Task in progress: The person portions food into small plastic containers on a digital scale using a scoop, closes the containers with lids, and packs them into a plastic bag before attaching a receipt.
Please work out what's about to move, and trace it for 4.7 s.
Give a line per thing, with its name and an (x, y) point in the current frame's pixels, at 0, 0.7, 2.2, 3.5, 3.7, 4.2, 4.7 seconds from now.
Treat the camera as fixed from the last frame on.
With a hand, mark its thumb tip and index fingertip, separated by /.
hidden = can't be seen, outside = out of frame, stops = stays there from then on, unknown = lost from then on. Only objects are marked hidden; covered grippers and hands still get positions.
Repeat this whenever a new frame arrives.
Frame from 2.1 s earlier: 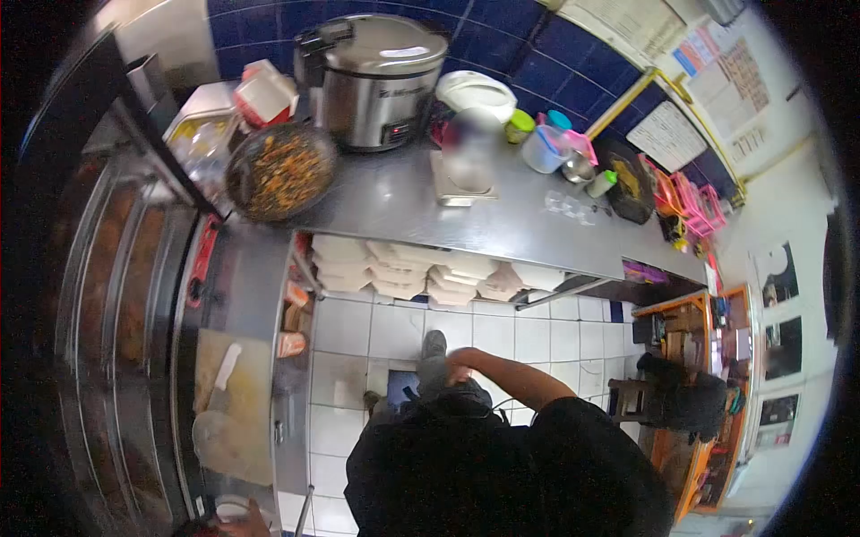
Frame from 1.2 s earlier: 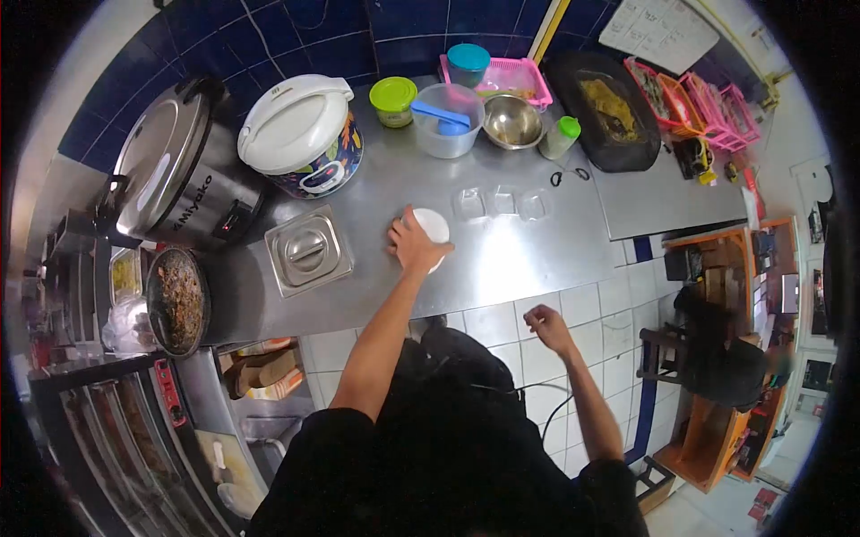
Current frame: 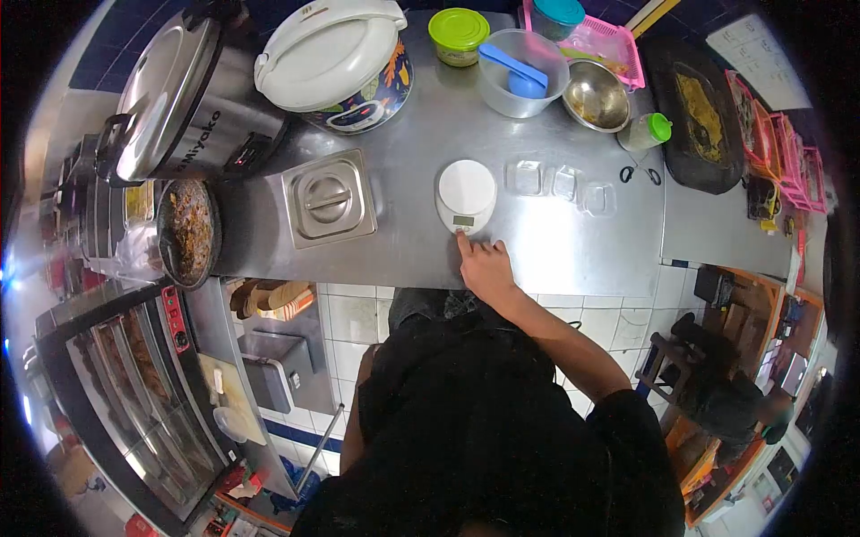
small clear plastic container: (524, 177) (528, 178) (464, 189) stops
left hand: (387, 350)/(387, 344) (377, 342)/(375, 335) (386, 359)/(384, 355) (353, 312)/(351, 312) (332, 301)/(333, 302) (302, 323)/(304, 322) (282, 291)/(287, 294)
right hand: (469, 261)/(462, 231) (529, 210)/(537, 159) (471, 222)/(469, 164) (477, 321)/(483, 319) (451, 316)/(458, 287) (454, 261)/(460, 229) (393, 303)/(415, 271)

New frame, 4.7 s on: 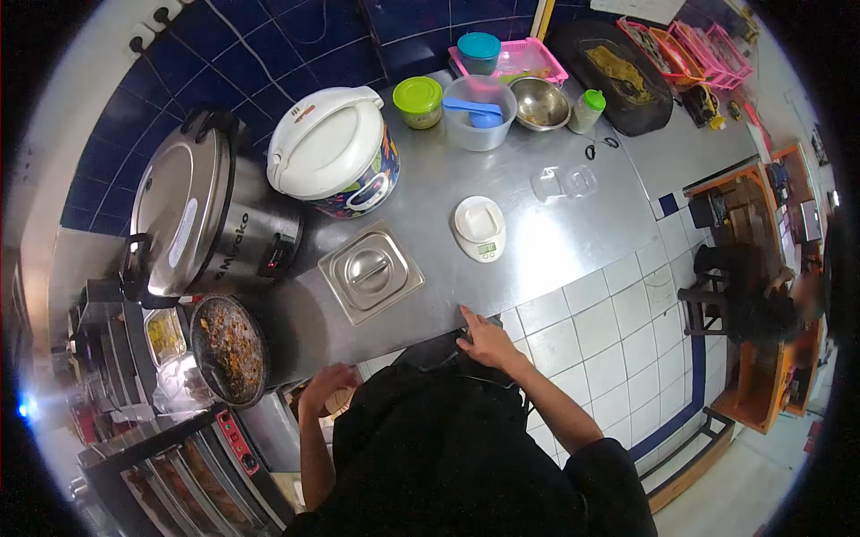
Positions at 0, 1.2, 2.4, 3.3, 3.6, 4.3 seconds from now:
left hand: (350, 371)/(355, 374) (314, 302)/(318, 299) (319, 316)/(321, 311) stops
right hand: (459, 341)/(467, 305) (490, 292)/(491, 258) (473, 300)/(491, 258) (480, 293)/(501, 254) stops

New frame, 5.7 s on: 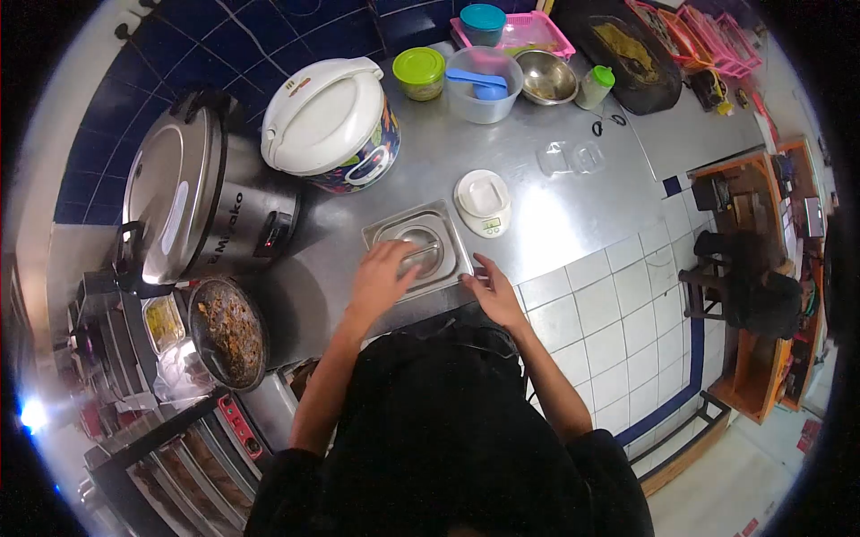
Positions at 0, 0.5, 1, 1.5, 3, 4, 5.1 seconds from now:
square steel food pan: (418, 251) (420, 250) (420, 250) (420, 250) (425, 244) (430, 243) (435, 243)
square steel pan lid: (417, 250) (374, 238) (325, 298) (331, 291) stops
black scoop: hidden hidden (406, 256) (411, 236) (411, 260) (403, 267) (399, 251)
left hand: (412, 266)/(405, 240) (378, 242)/(377, 226) (329, 300)/(324, 291) (330, 291)/(323, 279) (393, 290)/(382, 260) stops
right hand: (467, 277)/(477, 257) (478, 290)/(481, 275) (426, 251)/(428, 248) (437, 246)/(432, 242) (428, 268)/(430, 267) (414, 274)/(417, 272) (403, 257)/(407, 254)

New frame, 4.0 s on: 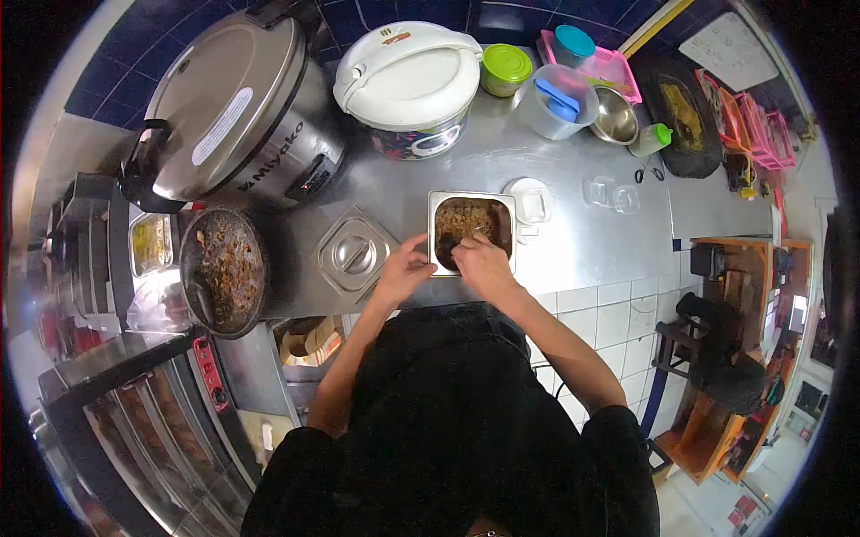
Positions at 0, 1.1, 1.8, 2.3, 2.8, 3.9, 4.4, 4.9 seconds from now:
black scoop: (449, 250) (452, 234) (483, 241) (483, 232) (503, 224) (544, 201) (541, 204) (494, 208)
right hand: (458, 260)/(460, 259) (456, 241)/(459, 239) (504, 241)/(501, 240) (506, 236)/(502, 239) (535, 235)/(528, 235) (558, 214)/(560, 215) (552, 215)/(556, 218) (516, 214)/(516, 210)

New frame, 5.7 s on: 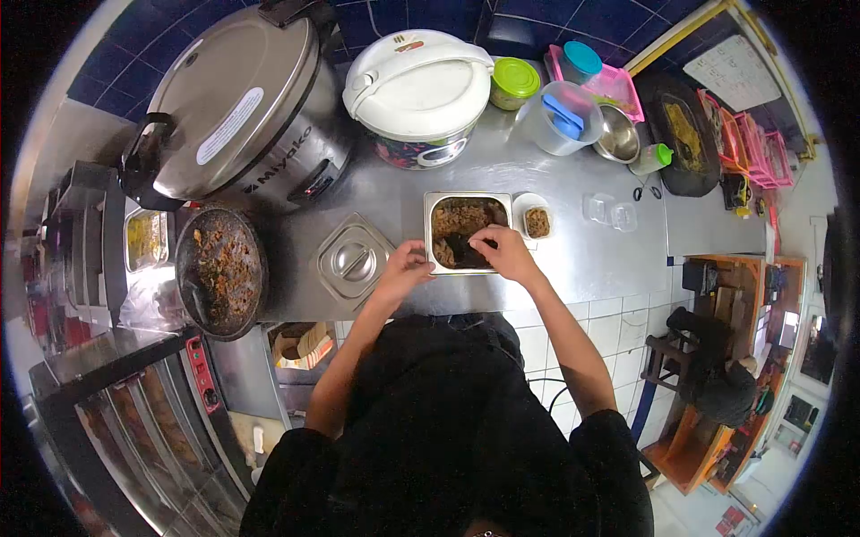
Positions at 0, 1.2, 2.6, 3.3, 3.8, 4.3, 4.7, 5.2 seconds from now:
small clear plastic container: (536, 222) (536, 222) (536, 222) (536, 222) (546, 219) (627, 259) (634, 255) (634, 255)
small clear plastic container: (598, 208) (598, 208) (598, 208) (598, 208) (598, 208) (603, 210) (564, 203) (534, 217)
black scoop: (461, 247) (497, 233) (549, 221) (467, 243) stops
left hand: (433, 265)/(429, 248) (431, 265)/(427, 247) (433, 264)/(429, 247) (425, 260)/(422, 242) (425, 239)/(415, 224) (615, 226)/(616, 193) (591, 224)/(596, 187) (543, 239)/(556, 198)
right hand: (476, 243)/(475, 240) (529, 239)/(522, 242) (568, 234)/(570, 230) (518, 249)/(532, 236) (542, 233)/(572, 214) (625, 268)/(645, 252) (656, 264)/(680, 255) (695, 257)/(703, 251)

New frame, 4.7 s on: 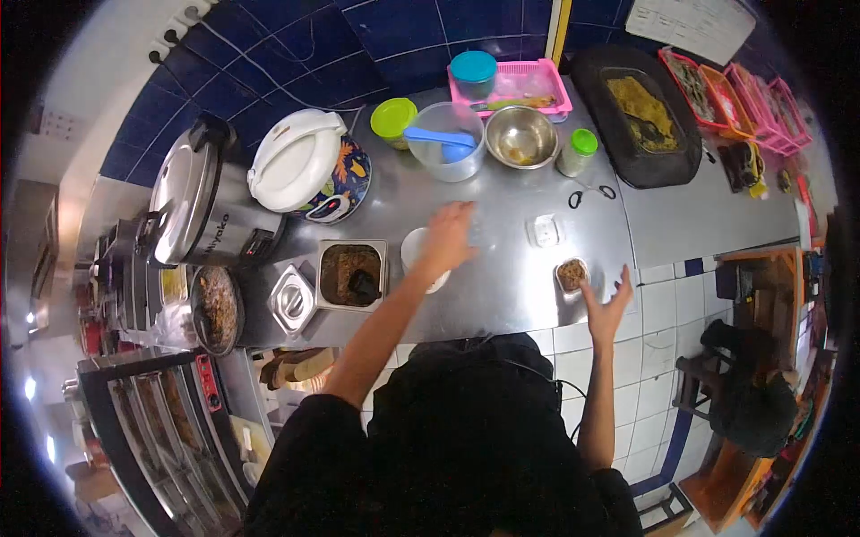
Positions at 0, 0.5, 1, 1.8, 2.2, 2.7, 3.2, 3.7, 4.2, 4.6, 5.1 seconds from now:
small clear plastic container: (460, 231) (423, 251) stops
black scoop: (361, 283) (361, 283) (361, 283) (348, 263) (344, 292) (352, 290) (351, 289) (353, 284) (347, 282) (362, 273) (364, 283)
left hand: (474, 250)/(472, 208) (416, 274)/(420, 231) (297, 267)/(291, 256) (320, 310)/(324, 302) stops
right hand: (584, 284)/(626, 267) (640, 267)/(661, 256) (384, 302)/(390, 295) (350, 280)/(347, 274) (342, 295)/(343, 292) (343, 290)/(350, 289) (346, 288)/(349, 288) (353, 285)/(358, 283) (351, 290)/(354, 288) (369, 286)/(367, 287) (368, 295)/(371, 292)

